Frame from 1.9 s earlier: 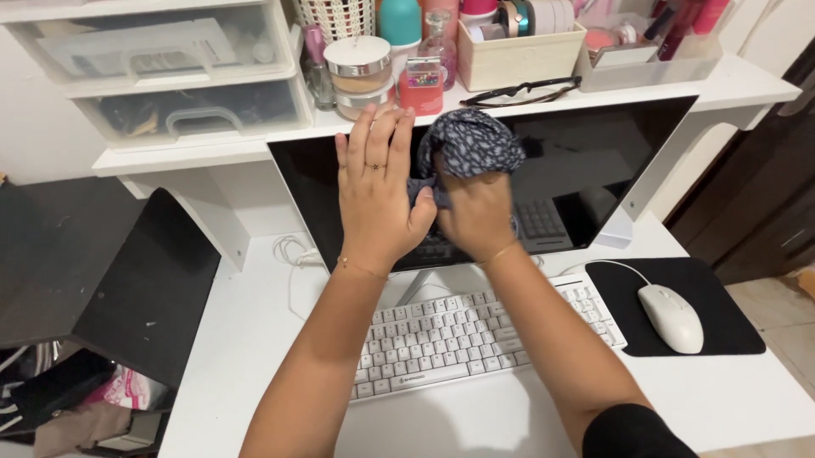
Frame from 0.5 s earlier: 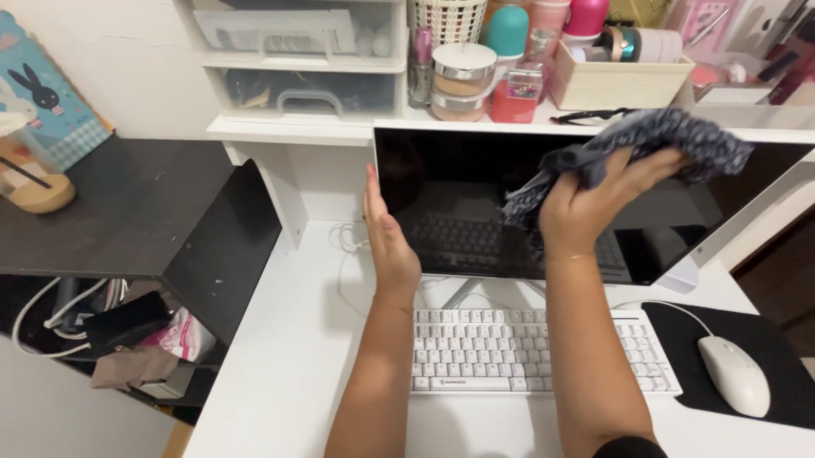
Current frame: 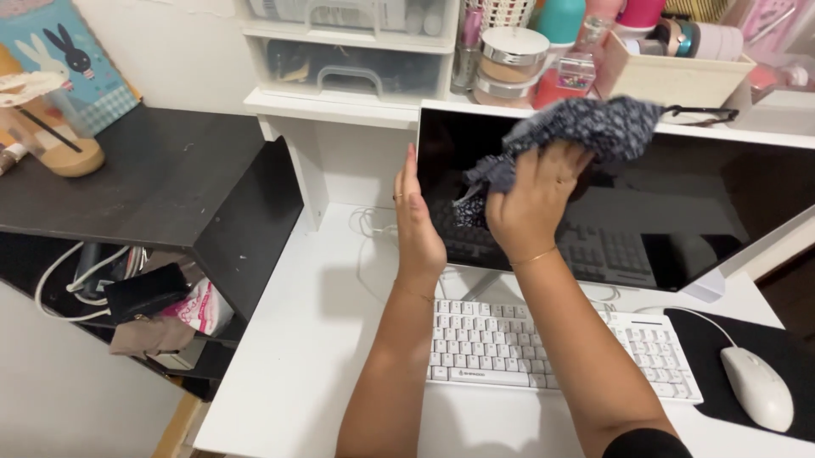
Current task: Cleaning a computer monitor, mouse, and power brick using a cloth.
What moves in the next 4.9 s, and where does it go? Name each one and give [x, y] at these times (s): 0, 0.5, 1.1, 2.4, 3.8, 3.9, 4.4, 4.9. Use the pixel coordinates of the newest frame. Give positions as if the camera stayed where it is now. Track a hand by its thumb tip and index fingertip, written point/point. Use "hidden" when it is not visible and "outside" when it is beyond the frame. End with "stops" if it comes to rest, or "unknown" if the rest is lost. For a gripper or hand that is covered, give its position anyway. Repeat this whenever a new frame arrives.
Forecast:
dark blue patterned cloth: [567, 140] [454, 150] [454, 179] [488, 219] [671, 218] [711, 205] [715, 219] [688, 234]
left hand: [414, 192]/[412, 145] [410, 192]/[416, 146] [409, 187]/[419, 143] [398, 190]/[419, 151] [405, 193]/[416, 153] [406, 194]/[417, 154] [425, 193]/[419, 151] [505, 219]/[452, 152]
right hand: [499, 176]/[516, 139] [450, 193]/[430, 162] [454, 210]/[442, 189] [486, 250]/[473, 226] [645, 229]/[676, 202] [675, 223]/[725, 189] [693, 230]/[735, 206] [666, 241]/[695, 218]

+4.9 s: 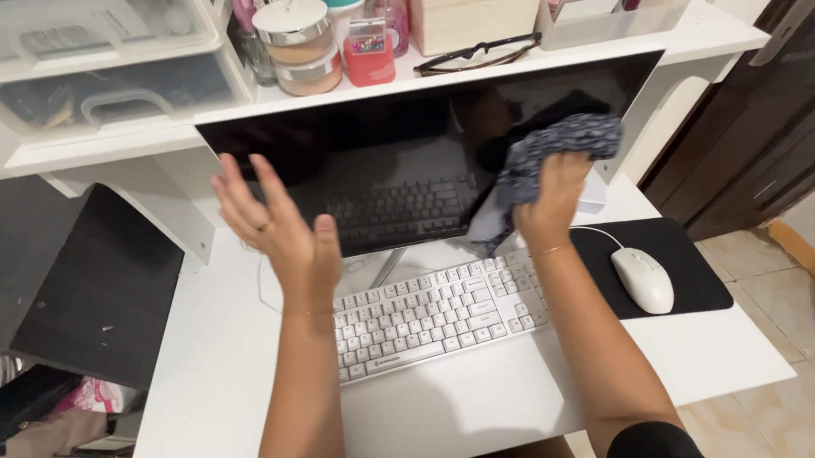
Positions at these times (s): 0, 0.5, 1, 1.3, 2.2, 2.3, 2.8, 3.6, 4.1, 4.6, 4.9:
dark blue patterned cloth: [548, 159] [524, 171] [444, 188] [506, 146] [397, 206] [412, 194] [344, 222] [393, 164] [386, 225] [448, 177] [525, 138]
left hand: [336, 212]/[257, 154] [345, 208]/[269, 159] [303, 219]/[241, 162] [278, 222]/[234, 162] [248, 233]/[219, 162] [245, 232]/[217, 162] [229, 244]/[213, 161] [206, 244]/[205, 157] [260, 243]/[229, 158] [453, 232]/[399, 156] [463, 231]/[418, 164]
right hand: [531, 171]/[548, 141] [505, 185]/[521, 156] [451, 218]/[437, 188] [482, 165]/[508, 124] [404, 236]/[386, 213] [423, 222]/[408, 194] [362, 244]/[336, 226] [397, 193]/[376, 167] [401, 241]/[393, 233] [450, 219]/[441, 188] [496, 179]/[515, 126]

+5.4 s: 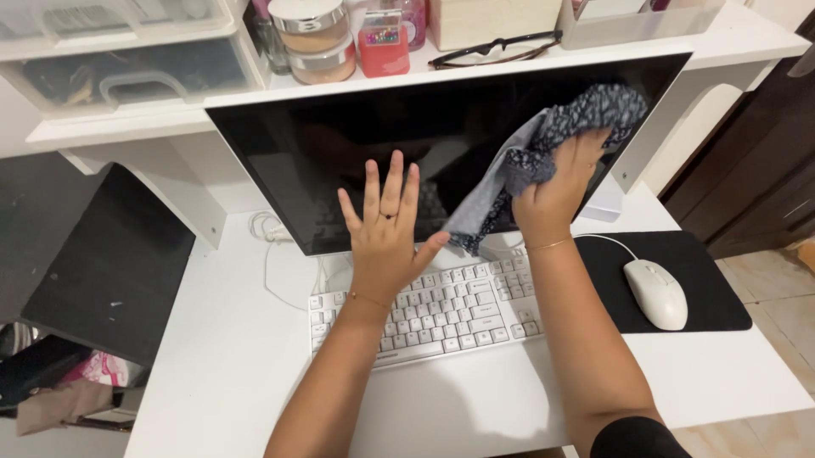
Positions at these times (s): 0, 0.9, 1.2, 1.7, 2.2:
dark blue patterned cloth: [554, 142] [474, 181] [511, 119] [469, 188] [420, 243]
left hand: [454, 236]/[415, 168] [433, 232]/[391, 164] [391, 224]/[343, 156] [367, 223]/[325, 148] [371, 240]/[326, 152]
right hand: [531, 163]/[552, 121] [472, 200]/[468, 173] [479, 139]/[521, 100] [469, 216]/[459, 197] [434, 253]/[409, 240]

